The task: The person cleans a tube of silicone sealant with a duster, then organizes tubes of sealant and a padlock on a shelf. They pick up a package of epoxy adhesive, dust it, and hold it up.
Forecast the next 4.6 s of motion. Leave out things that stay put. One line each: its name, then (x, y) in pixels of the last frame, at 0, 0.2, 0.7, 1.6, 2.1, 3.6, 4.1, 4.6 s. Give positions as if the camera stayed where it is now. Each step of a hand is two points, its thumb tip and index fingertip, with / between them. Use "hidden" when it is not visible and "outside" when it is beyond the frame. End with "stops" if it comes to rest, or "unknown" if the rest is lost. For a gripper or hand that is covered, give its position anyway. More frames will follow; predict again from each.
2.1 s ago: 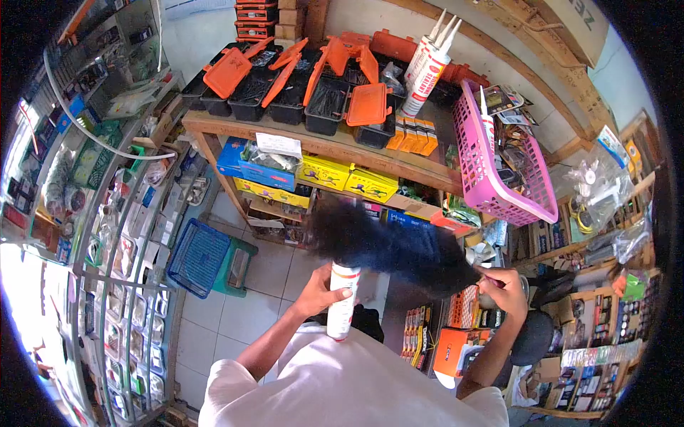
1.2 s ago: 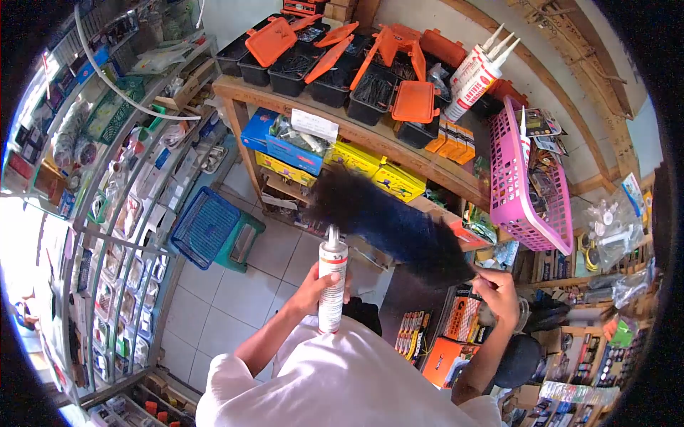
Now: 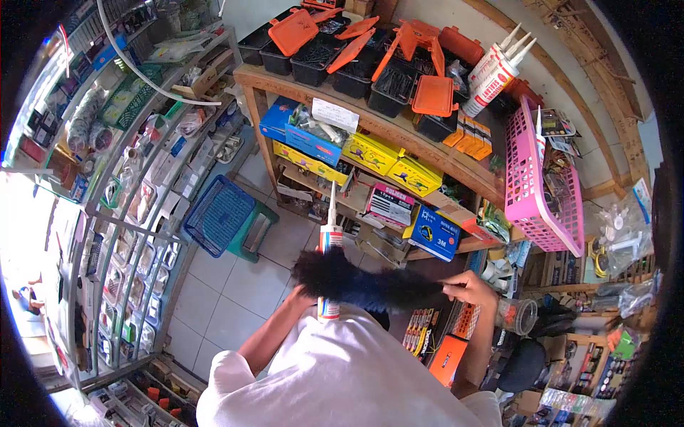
white silicone sealant tube: (330, 248) (331, 259) (333, 274) (337, 277) (342, 264) (337, 278) (338, 283) (342, 260)
black feather duster: (369, 286) (369, 283) (383, 266) (392, 259) (384, 309) (391, 271) (393, 273) (384, 312)
left hand: (325, 262)/(338, 261) (316, 246)/(335, 248) (320, 248)/(339, 252) (328, 244)/(351, 251) (333, 242)/(358, 241) (327, 235)/(354, 235) (343, 247)/(365, 249) (330, 236)/(356, 238)
right hand: (445, 288)/(440, 287) (444, 292)/(439, 297) (449, 293)/(448, 300) (457, 293)/(452, 293) (459, 296)/(457, 299) (459, 294)/(458, 297) (462, 291)/(461, 297) (459, 302)/(459, 308)

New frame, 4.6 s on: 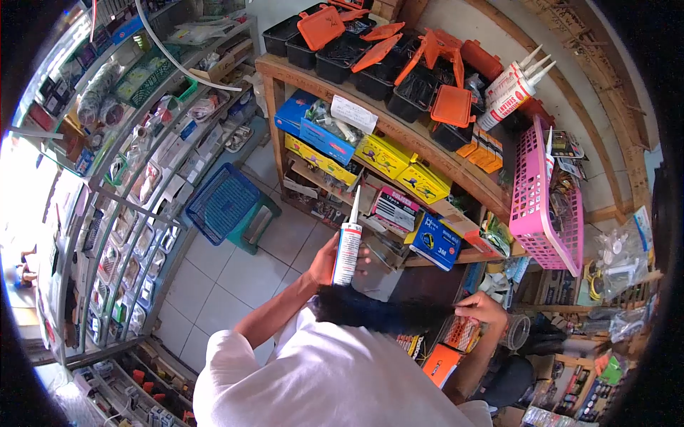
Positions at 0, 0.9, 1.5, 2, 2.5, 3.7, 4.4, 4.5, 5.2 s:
white silicone sealant tube: (346, 258) (346, 261) (346, 272) (346, 260) (347, 270) (293, 220) (206, 214) (197, 219) (160, 173)
black feather duster: (383, 314) (384, 298) (398, 259) (388, 306) (396, 254) (390, 242) (313, 258) (305, 258) (292, 250)
left hand: (337, 233)/(363, 238) (339, 233)/(365, 237) (340, 233)/(366, 238) (337, 232)/(361, 238) (346, 239)/(363, 244) (266, 202)/(282, 198) (170, 210)/(191, 199) (156, 218)/(178, 204) (114, 164)/(145, 149)
right hand: (457, 310)/(457, 316) (452, 311)/(449, 313) (456, 305)/(453, 308) (455, 305)/(453, 310) (455, 299)/(453, 304) (448, 295)/(445, 289) (376, 302)/(387, 285) (371, 301)/(379, 288) (362, 298)/(354, 297)

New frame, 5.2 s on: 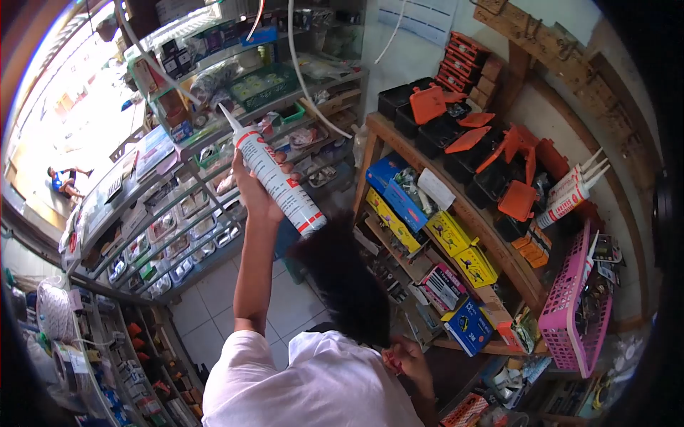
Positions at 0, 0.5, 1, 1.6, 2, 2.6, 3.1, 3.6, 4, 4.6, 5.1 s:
white silicone sealant tube: (275, 177) (356, 184) (422, 196) (418, 185) (442, 204) (514, 265) (541, 283) (527, 319) (543, 320) (595, 233) (575, 211)
black feather duster: (348, 286) (419, 294) (444, 310) (484, 361) (514, 394) (484, 385) stops
left hand: (237, 150)/(269, 152) (331, 148)/(362, 158) (416, 154)/(441, 174) (423, 152)/(440, 165) (456, 173)/(472, 188) (541, 243)/(537, 260) (568, 267)/(560, 283) (551, 311)/(542, 325) (553, 314)/(550, 319) (544, 285)/(561, 264) (540, 271)/(552, 261)
right hand: (393, 346)/(386, 344) (434, 372)/(432, 364) (436, 389)/(435, 381) (441, 413)/(436, 408) (472, 413)/(468, 408) (490, 387)/(488, 390) (466, 409)/(461, 412) (541, 370)/(550, 358) (561, 340)/(583, 307) (595, 247)/(613, 226) (581, 209)/(594, 194)

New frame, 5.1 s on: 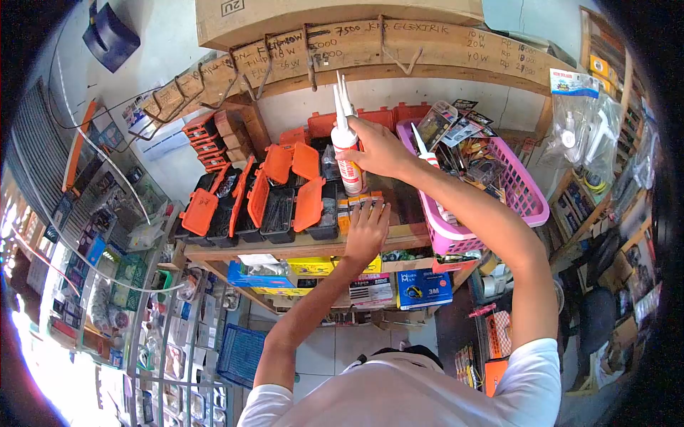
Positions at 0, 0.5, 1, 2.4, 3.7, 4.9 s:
white silicone sealant tube: (430, 162) (430, 162) (430, 162) (446, 155) (455, 326) (352, 337)
left hand: (387, 223)/(387, 205) (387, 222)/(387, 205) (392, 227)/(390, 207) (404, 240)/(400, 213) (448, 338)/(466, 329) (343, 333)/(370, 331)
right hand: (342, 154)/(342, 127) (351, 151)/(356, 128) (358, 151)/(364, 123) (450, 176)/(457, 138) (482, 311)/(476, 315) (441, 349)/(440, 360)

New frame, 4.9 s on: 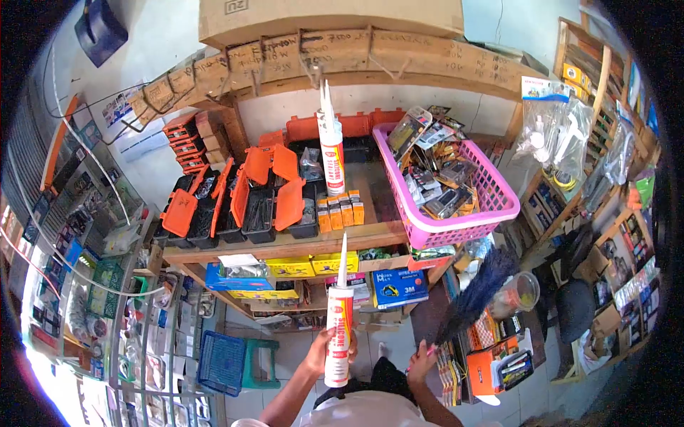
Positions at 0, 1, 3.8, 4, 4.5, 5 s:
white silicone sealant tube: (339, 331) (255, 361) (271, 350) (278, 329) (295, 341) (294, 357)
black feather duster: (473, 299) (288, 317) (317, 310) (329, 369) (343, 359) (347, 317)
left hand: (330, 327)/(355, 324) (247, 354)/(266, 347) (263, 330)/(278, 330) (268, 329)/(288, 330) (278, 332)/(303, 329) (278, 332)/(301, 334)
right hand: (424, 341)/(424, 352) (374, 328)/(367, 311) (400, 333)/(401, 337) (406, 343)/(405, 344) (426, 349)/(425, 351) (429, 336)/(426, 338)

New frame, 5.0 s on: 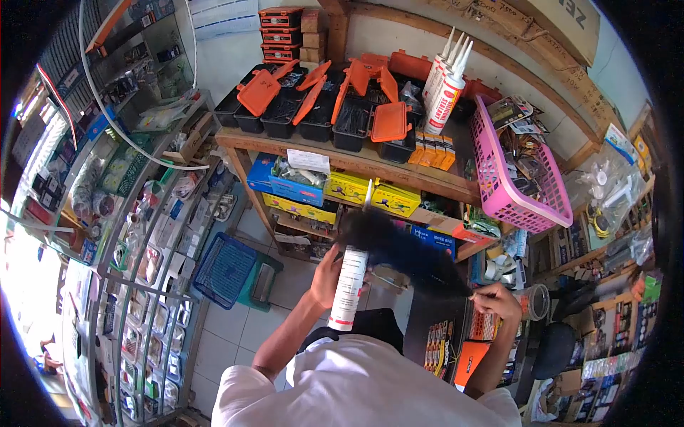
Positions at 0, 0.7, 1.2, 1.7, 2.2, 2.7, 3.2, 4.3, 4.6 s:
white silicone sealant tube: (351, 280) (334, 286) (334, 276) (337, 284) (338, 268) (347, 289) (357, 276) (350, 278) (350, 282)
black feather duster: (406, 254) (386, 253) (377, 330) (391, 253) (380, 318) (392, 265) (391, 310) (384, 318) (386, 307)
left hand: (340, 247)/(367, 255) (323, 256)/(349, 260) (318, 253)/(344, 254) (322, 258)/(346, 259) (326, 254)/(349, 262) (328, 261)/(353, 260) (346, 260)/(370, 258) (340, 261)/(363, 266) (337, 255)/(365, 259)
right hand: (476, 299)/(470, 300) (459, 291)/(456, 294) (457, 314)/(454, 316) (460, 299)/(457, 304) (457, 312)/(456, 317) (460, 305)/(454, 309) (464, 313)/(460, 315) (462, 310)/(459, 314) (462, 307)/(459, 313)

